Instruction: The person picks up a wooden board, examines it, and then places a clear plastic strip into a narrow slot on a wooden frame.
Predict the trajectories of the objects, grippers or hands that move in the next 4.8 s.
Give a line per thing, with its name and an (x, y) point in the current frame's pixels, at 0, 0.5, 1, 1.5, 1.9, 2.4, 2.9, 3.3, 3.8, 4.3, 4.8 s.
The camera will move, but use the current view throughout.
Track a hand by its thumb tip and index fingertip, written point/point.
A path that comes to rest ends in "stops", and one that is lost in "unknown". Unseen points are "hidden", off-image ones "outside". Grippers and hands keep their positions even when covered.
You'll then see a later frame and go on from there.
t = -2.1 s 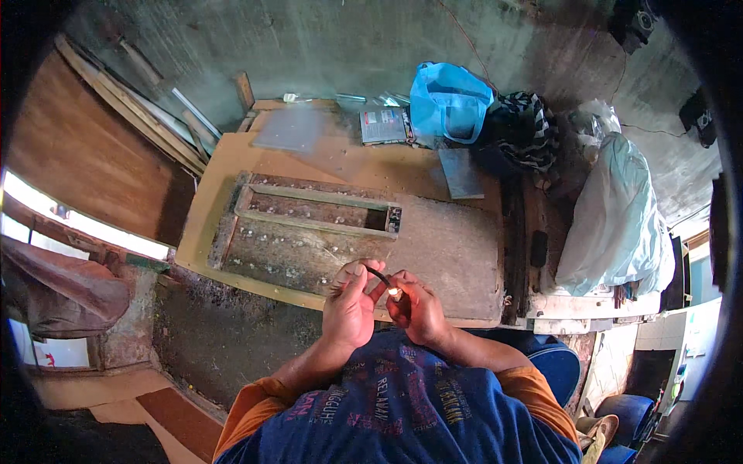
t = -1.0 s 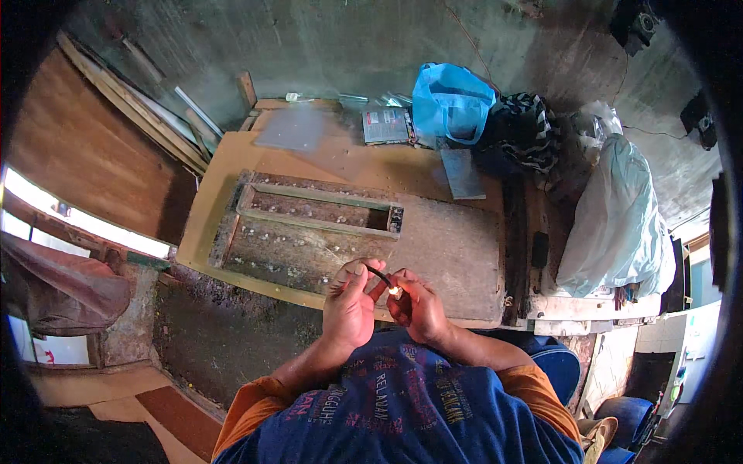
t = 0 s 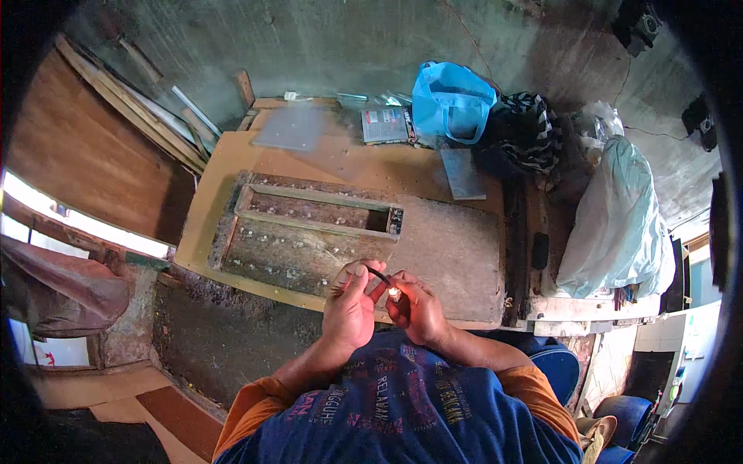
short curved black incense stick: (378, 275) (378, 275) (365, 269) (368, 275) (332, 250) (333, 249) (362, 258) (364, 256) (408, 257) (440, 279) (441, 249)
yellow lighter: (395, 297) (394, 297) (461, 270) (471, 276) (483, 280) (541, 316) (542, 306) stops
left hand: (361, 269)/(367, 267) (359, 270)/(366, 267) (341, 261)/(346, 256) (344, 263)/(346, 263) (307, 243)/(315, 240) (312, 243)/(313, 241) (343, 255)/(351, 260) (351, 260)/(356, 262) (387, 266)/(391, 269) (350, 291)/(355, 288) unknown
right hand: (400, 277)/(391, 286) (400, 278)/(390, 287) (469, 260)/(460, 271) (485, 268)/(473, 277) (489, 275)/(480, 280) (550, 309)/(545, 308) (553, 303)/(546, 309) (552, 297)/(554, 299) (397, 278)/(390, 272) (459, 265)/(455, 263) (520, 206)/(514, 203)

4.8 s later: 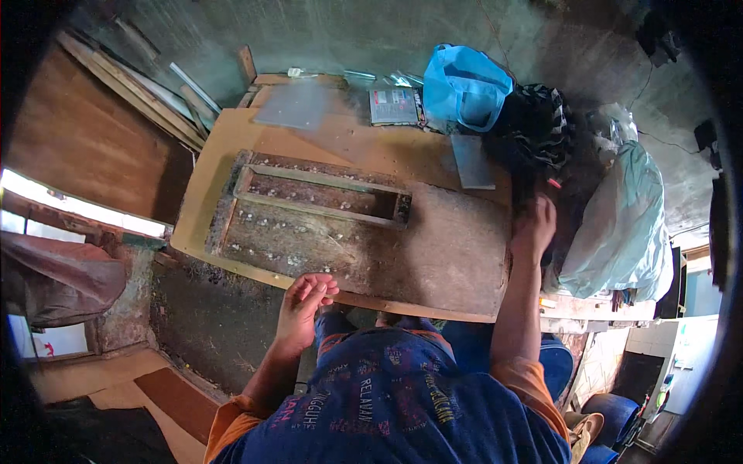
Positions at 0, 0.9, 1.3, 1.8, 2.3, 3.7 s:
short curved black incense stick: (448, 239) (447, 192) stops
right hand: (530, 200)/(525, 197) (449, 201)/(453, 202) (446, 218)/(451, 216) (419, 231)/(426, 221) (420, 228)/(426, 217) (337, 128)/(344, 114)

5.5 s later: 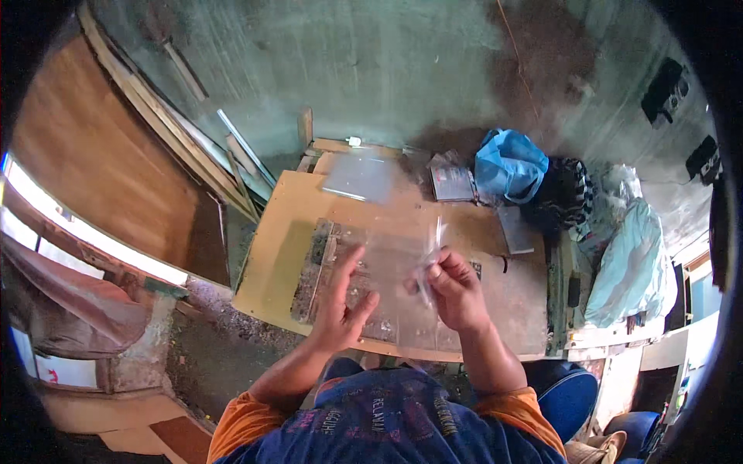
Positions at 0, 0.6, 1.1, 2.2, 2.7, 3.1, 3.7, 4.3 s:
clear plastic strip: (401, 278) (405, 319) (397, 324) (410, 306) (433, 316) (458, 323) (472, 332) (406, 323)
left hand: (379, 297)/(372, 261) (356, 293)/(357, 297) (322, 277)/(328, 276) (413, 350)/(405, 303) (405, 331)/(393, 292) (408, 324)/(410, 315) (432, 345)/(433, 320) (338, 313)/(343, 277)
right hand: (435, 265)/(432, 265) (440, 284)/(439, 278) (435, 371)/(431, 316) (416, 314)/(425, 312) (489, 313)/(492, 308) (518, 309)/(521, 307) (518, 312)/(521, 311) (477, 315)/(482, 311)

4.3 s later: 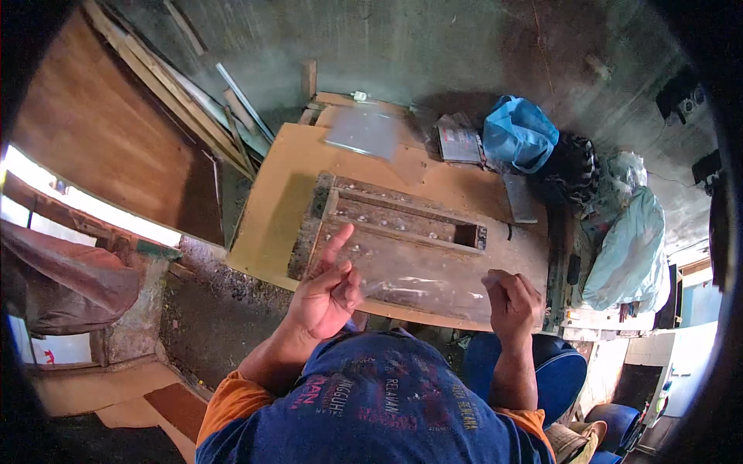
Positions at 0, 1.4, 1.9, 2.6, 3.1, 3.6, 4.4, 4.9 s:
clear plastic strip: (416, 282) (360, 253) (370, 278) (396, 183) (401, 210) (401, 223) (399, 228) (400, 229)
left hand: (344, 268)/(349, 230) (302, 221)/(298, 216) (356, 279)/(361, 269) (307, 172)/(307, 164) (336, 244)/(336, 234) (331, 250)/(327, 217) (332, 243)/(328, 211) (334, 246)/(328, 211)
right hand: (489, 279)/(495, 275) (435, 290)/(427, 277) (383, 293)/(385, 275) (497, 210)/(498, 198) (457, 268)/(456, 256) (469, 273)/(483, 248) (471, 282)/(485, 255) (485, 254)/(492, 248)

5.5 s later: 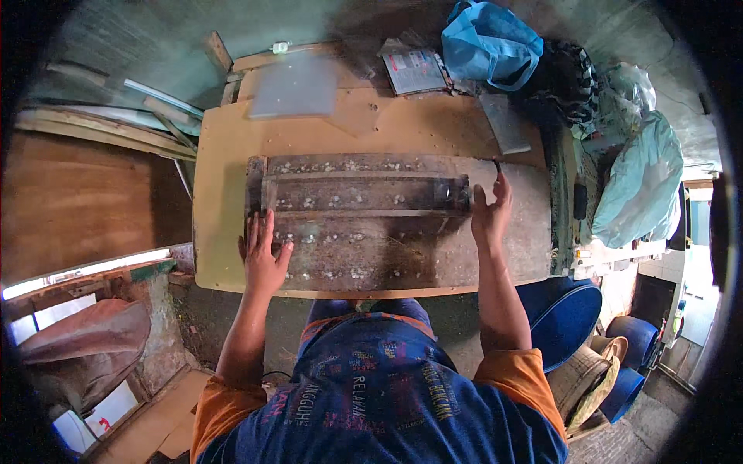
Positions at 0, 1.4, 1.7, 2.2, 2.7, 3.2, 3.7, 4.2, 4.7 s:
clear plastic strip: (366, 197) (356, 193) (356, 193) (355, 192) (355, 193) (350, 196) (351, 193) (350, 194) (343, 189)
right hand: (479, 188)/(497, 173) (410, 215)/(423, 192) (411, 210)/(422, 196) (395, 205)/(411, 187) (377, 208)/(389, 192) (361, 216)/(373, 203) (347, 218)/(356, 197) (307, 227)/(313, 200) (317, 230)/(316, 199)

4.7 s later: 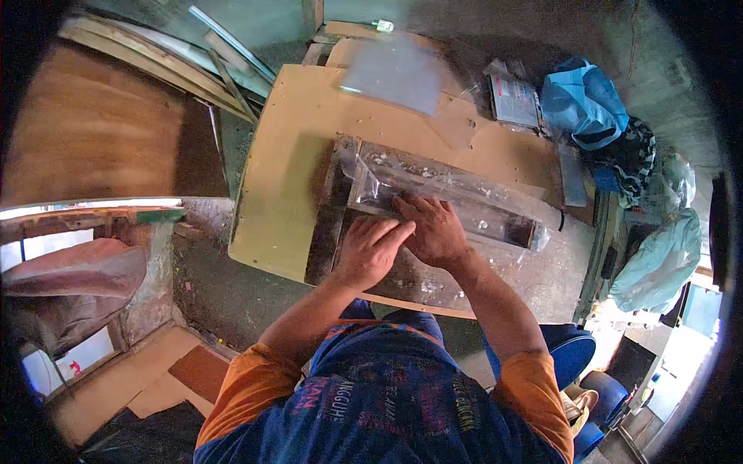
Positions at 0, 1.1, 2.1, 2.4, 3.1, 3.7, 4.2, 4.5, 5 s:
left hand: (397, 238)/(410, 223) (391, 229)/(398, 213) (349, 182)/(339, 161) (353, 184)/(343, 163) (382, 214)/(379, 192) (414, 222)/(398, 200) (437, 224)/(431, 206) (435, 229)/(432, 215) (467, 242)/(464, 224)
right hand: (397, 233)/(402, 199) (402, 235)/(413, 203) (371, 223)/(380, 198) (368, 221)/(373, 197) (412, 218)/(414, 204) (466, 227)/(473, 221) (473, 233)/(478, 223) (489, 235)/(492, 227) (568, 274)/(554, 265)

